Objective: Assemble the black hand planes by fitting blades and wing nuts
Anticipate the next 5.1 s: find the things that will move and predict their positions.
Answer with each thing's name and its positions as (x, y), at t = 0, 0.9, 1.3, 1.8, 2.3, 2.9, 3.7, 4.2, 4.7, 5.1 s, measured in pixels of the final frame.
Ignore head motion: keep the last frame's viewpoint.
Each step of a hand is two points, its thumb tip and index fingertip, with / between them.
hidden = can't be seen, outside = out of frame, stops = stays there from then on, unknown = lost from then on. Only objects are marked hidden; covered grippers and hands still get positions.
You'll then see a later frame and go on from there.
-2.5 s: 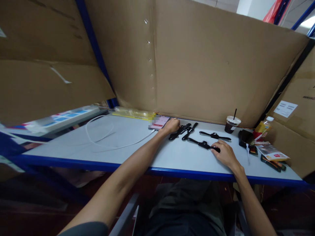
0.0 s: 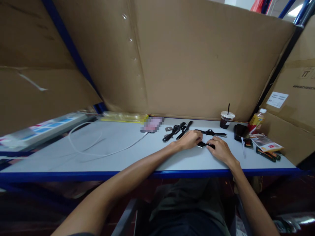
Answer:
left hand: (200, 139)/(201, 141) (200, 140)/(200, 142) (199, 140)/(200, 142) (201, 141)/(201, 143) (200, 141)/(201, 143) (200, 141)/(202, 143) (196, 140)/(201, 143) (197, 140)/(207, 138) (196, 139)/(207, 137) (195, 138)/(205, 135)

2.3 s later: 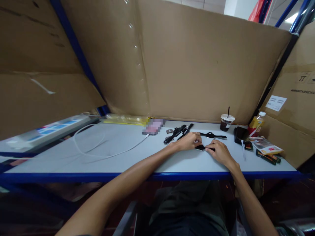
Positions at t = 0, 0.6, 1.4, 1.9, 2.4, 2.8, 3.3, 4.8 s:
left hand: (201, 144)/(201, 145) (201, 143)/(202, 145) (197, 142)/(202, 145) (197, 143)/(208, 140) (196, 141)/(207, 139) (196, 141)/(205, 138) (197, 141)/(205, 140) (196, 142)/(207, 140)

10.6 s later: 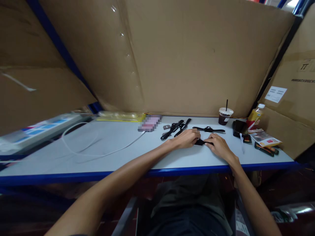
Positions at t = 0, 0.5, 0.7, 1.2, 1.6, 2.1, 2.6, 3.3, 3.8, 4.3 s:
black hand plane: (199, 142) (198, 142) (198, 142) (198, 142) (206, 136) (209, 133) (210, 130) stops
black hand plane: (183, 127) (183, 127) (183, 127) (183, 127) (182, 128) (184, 127) (188, 137) (184, 140) (188, 140) (192, 140)
small silver wing nut: hidden (199, 139) (199, 139) (198, 139) (207, 134) hidden hidden hidden hidden hidden
left hand: (197, 139)/(198, 142) (193, 131)/(197, 130) (183, 125)/(188, 126) (178, 123)/(182, 124) (180, 125)/(181, 126) (181, 132)/(184, 132) (185, 132)/(189, 132) (183, 134)/(182, 136) (176, 126)/(178, 127) (170, 125)/(172, 125)
right hand: (206, 143)/(203, 143) (207, 143)/(203, 142) (207, 143)/(203, 142) (207, 143)/(203, 141) (214, 140)/(212, 139) (217, 139)/(218, 138) (207, 139)/(207, 135) (210, 139)/(208, 136) (206, 140)/(203, 137) (207, 143)/(202, 145)

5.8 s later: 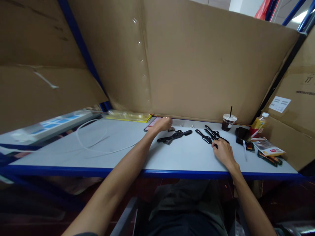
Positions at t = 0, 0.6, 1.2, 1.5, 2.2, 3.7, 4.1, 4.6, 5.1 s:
black hand plane: (207, 139) (207, 139) (209, 147) (202, 148) (200, 147) stops
slotted steel blade: (171, 129) (171, 128) (195, 139) (201, 142) (199, 146) (200, 145) (200, 146) (199, 145) hidden
small black cap plate: hidden hidden hidden hidden hidden hidden hidden (176, 127) (199, 144)
left hand: (170, 127)/(172, 125) (171, 130)/(172, 125) (198, 139)/(196, 139) (202, 142)/(202, 143) (199, 144)/(198, 146) (175, 130)/(178, 129) (179, 132)/(179, 131) (178, 127)/(176, 128) (199, 142)/(199, 143)
right hand: (216, 146)/(212, 147) (216, 147)/(213, 141) (221, 154)/(216, 151) (212, 150)/(208, 147) (209, 148)/(207, 148) stops

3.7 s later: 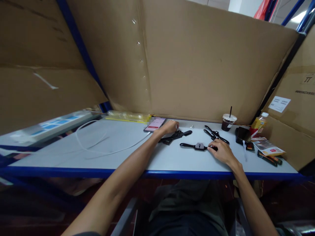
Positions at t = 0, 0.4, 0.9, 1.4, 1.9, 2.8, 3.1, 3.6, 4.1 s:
small black cap plate: hidden hidden (176, 128) (199, 144) stops
left hand: (175, 130)/(178, 129) (178, 133)/(179, 131) (178, 127)/(175, 128) (199, 143)/(199, 143) (200, 145)/(200, 146) (189, 139)/(194, 141) (190, 141)/(194, 143) (194, 143)/(195, 143) (189, 138)/(191, 140)

